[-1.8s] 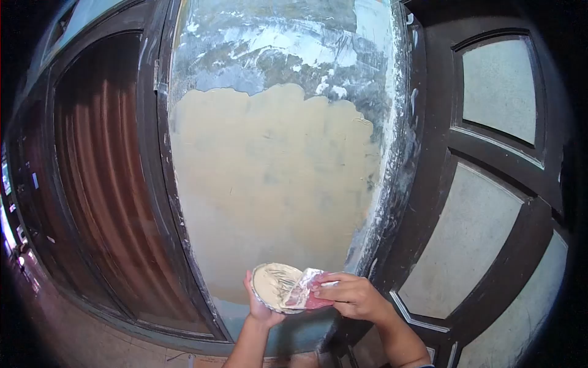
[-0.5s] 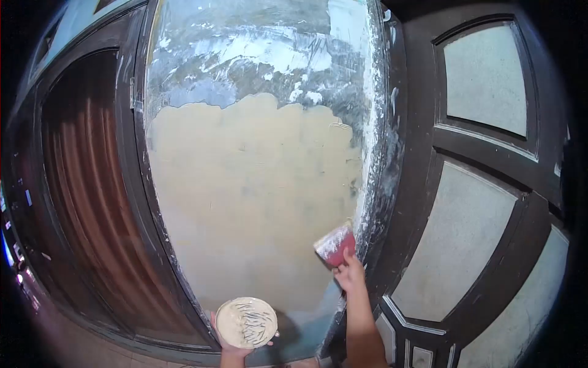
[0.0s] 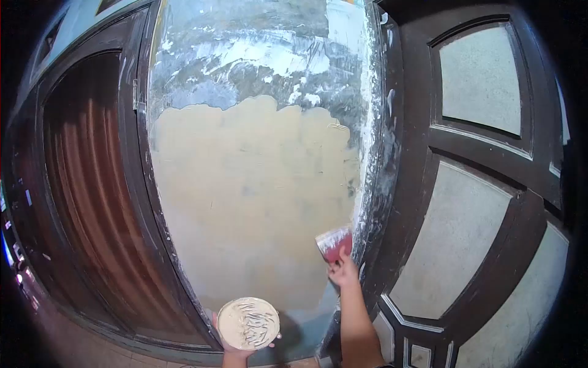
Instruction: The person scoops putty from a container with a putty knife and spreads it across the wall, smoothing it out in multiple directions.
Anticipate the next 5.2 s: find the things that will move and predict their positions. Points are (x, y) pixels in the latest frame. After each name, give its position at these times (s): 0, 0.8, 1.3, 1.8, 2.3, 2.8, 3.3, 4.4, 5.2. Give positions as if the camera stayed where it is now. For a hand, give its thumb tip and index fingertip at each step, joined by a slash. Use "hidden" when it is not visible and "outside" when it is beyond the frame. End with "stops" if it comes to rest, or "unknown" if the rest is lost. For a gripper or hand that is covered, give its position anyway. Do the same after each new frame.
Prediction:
round container of beige putty: (248, 324) (246, 326) (246, 325) (256, 304) (260, 302) (267, 304) (260, 311) (249, 311) (250, 312)
red putty knife: (334, 245) (335, 243) (330, 276) (297, 296) (290, 304) (288, 304) (331, 259) (330, 281) (334, 248)
left hand: (210, 310)/(255, 300) (207, 313)/(254, 304) (208, 310)/(254, 302) (221, 290)/(260, 283) (228, 286)/(265, 283) (234, 288)/(276, 286) (226, 295)/(269, 293) (213, 296)/(254, 292) (213, 299)/(253, 293)
right hand: (343, 245)/(339, 248) (341, 246)/(339, 249) (336, 277)/(333, 279) (317, 304)/(306, 295) (307, 317)/(294, 308) (308, 310)/(298, 303) (341, 262)/(338, 260) (334, 284)/(333, 283) (342, 251)/(339, 251)

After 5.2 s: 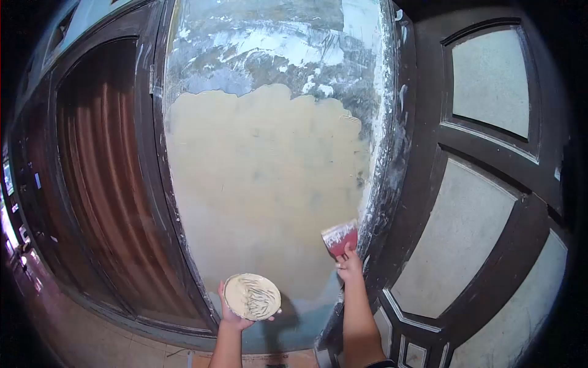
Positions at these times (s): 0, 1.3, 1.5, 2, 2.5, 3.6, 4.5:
round container of beige putty: (253, 296) (245, 303) (252, 301) (248, 304) (249, 305) (274, 288) (273, 287)
red putty knife: (340, 239) (330, 277) (340, 233) (338, 234) (338, 243) (304, 268) (291, 287)
left hand: (217, 280)/(257, 277) (212, 286)/(254, 283) (217, 284)/(260, 282) (216, 287)/(258, 285) (215, 290)/(256, 286) (241, 269)/(286, 268) (244, 270)/(284, 268)
right hand: (348, 242)/(345, 243) (337, 277)/(336, 275) (346, 240)/(344, 240) (346, 239)/(343, 240) (346, 246)/(345, 244) (323, 274)/(315, 266) (310, 301)/(294, 295)

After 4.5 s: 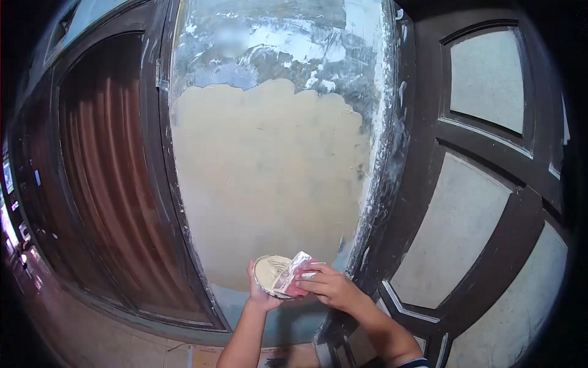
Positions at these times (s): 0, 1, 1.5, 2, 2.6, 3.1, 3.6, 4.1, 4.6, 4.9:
round container of beige putty: (276, 277) (275, 284) (263, 289) (262, 293) (250, 296) (244, 294) (245, 294) (242, 296) (237, 296) (246, 301)
red putty knife: (294, 275) (316, 259) (332, 262) (329, 283) (325, 282) (327, 285) (323, 290) (323, 290) (320, 306) (306, 291)
left hand: (248, 260)/(287, 257) (245, 268)/(284, 269) (234, 272)/(273, 273) (229, 276)/(271, 276) (217, 281)/(258, 280) (210, 280)/(251, 274) (212, 278)/(254, 273) (208, 281)/(250, 275) (202, 283)/(244, 276) (211, 293)/(249, 284)
right hand: (312, 289)/(297, 282) (324, 265)/(322, 261) (337, 266)/(338, 267) (334, 284)/(332, 285) (332, 284)/(329, 283) (333, 287)/(332, 286) (330, 291)/(328, 291) (327, 294)/(326, 292) (323, 309)/(320, 310) (315, 288)/(310, 286)

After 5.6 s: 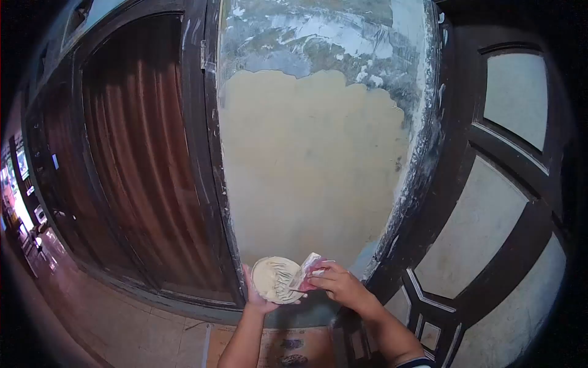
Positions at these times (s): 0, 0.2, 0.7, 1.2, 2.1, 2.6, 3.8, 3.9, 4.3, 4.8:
round container of beige putty: (277, 281) (270, 283) (264, 287) (268, 289) (279, 278) (277, 279) (260, 281) (259, 281) (262, 284) (268, 287)
red putty knife: (307, 273) (296, 281) (282, 290) (280, 292) (357, 252) (355, 251) (348, 280) (353, 265) (347, 287) (346, 280)
left hand: (240, 265)/(287, 261) (235, 267)/(281, 264) (230, 272)/(272, 268) (234, 273)/(277, 271) (247, 261)/(288, 257) (246, 263)/(287, 262) (228, 267)/(263, 262) (226, 268)/(262, 262) (229, 269)/(264, 263) (236, 270)/(272, 267)
right hand: (326, 288)/(309, 279) (314, 296)/(298, 289) (302, 305)/(285, 298) (297, 299)/(289, 293) (363, 259)/(362, 257) (359, 256)/(361, 253) (352, 283)/(351, 283) (358, 269)/(357, 268) (353, 290)/(350, 292) (350, 282)/(349, 283)

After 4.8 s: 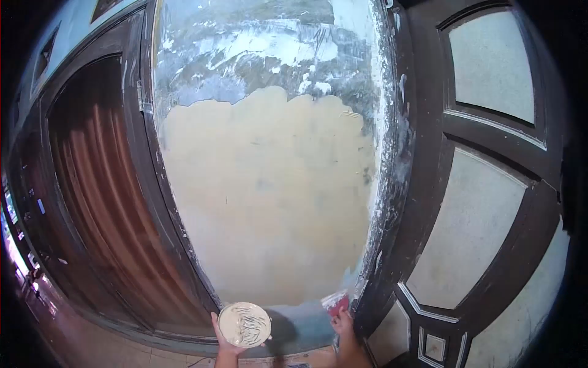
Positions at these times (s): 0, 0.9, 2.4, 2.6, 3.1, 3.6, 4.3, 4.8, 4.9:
round container of beige putty: (244, 325) (246, 329) (243, 344) (233, 340) (226, 334) (224, 338) (226, 340) (219, 286) (222, 285)
red putty knife: (335, 303) (342, 287) (307, 335) (294, 327) (262, 322) (256, 314) (256, 310) (247, 220) (242, 200)
left hand: (210, 311)/(245, 304) (210, 317)/(247, 310) (208, 331)/(244, 326) (196, 327)/(234, 320) (186, 329)/(218, 311) (181, 331)/(217, 314) (181, 325)/(220, 312) (173, 282)/(223, 257) (175, 282)/(221, 254)
right hand: (341, 304)/(340, 305) (351, 278)/(348, 281) (309, 324)/(313, 320) (301, 322)/(305, 317) (272, 345)/(256, 337) (271, 342)/(259, 333) (281, 325)/(261, 319) (268, 219)/(262, 210) (257, 194)/(253, 182)

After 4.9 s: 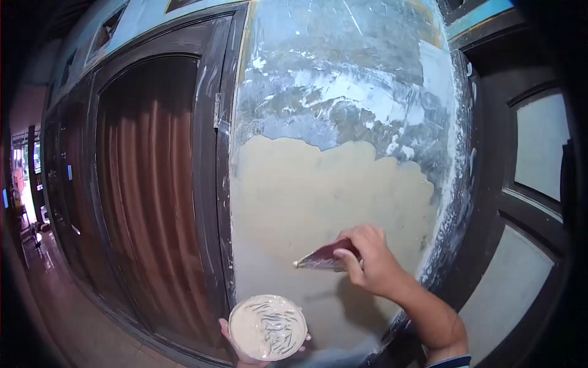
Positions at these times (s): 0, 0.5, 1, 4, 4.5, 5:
round container of beige putty: (267, 328) (254, 320) hidden hidden hidden (186, 293)
red putty knife: (324, 258) (297, 181) (257, 121) (259, 142) (240, 184) (250, 140)
left hand: (215, 315)/(273, 298) (203, 320)/(247, 294) unknown
right hand: (340, 254)/(339, 242) (295, 184)/(306, 161) (254, 122)/(271, 100) (248, 148)/(271, 132) (232, 191)/(251, 172) (241, 142)/(264, 120)

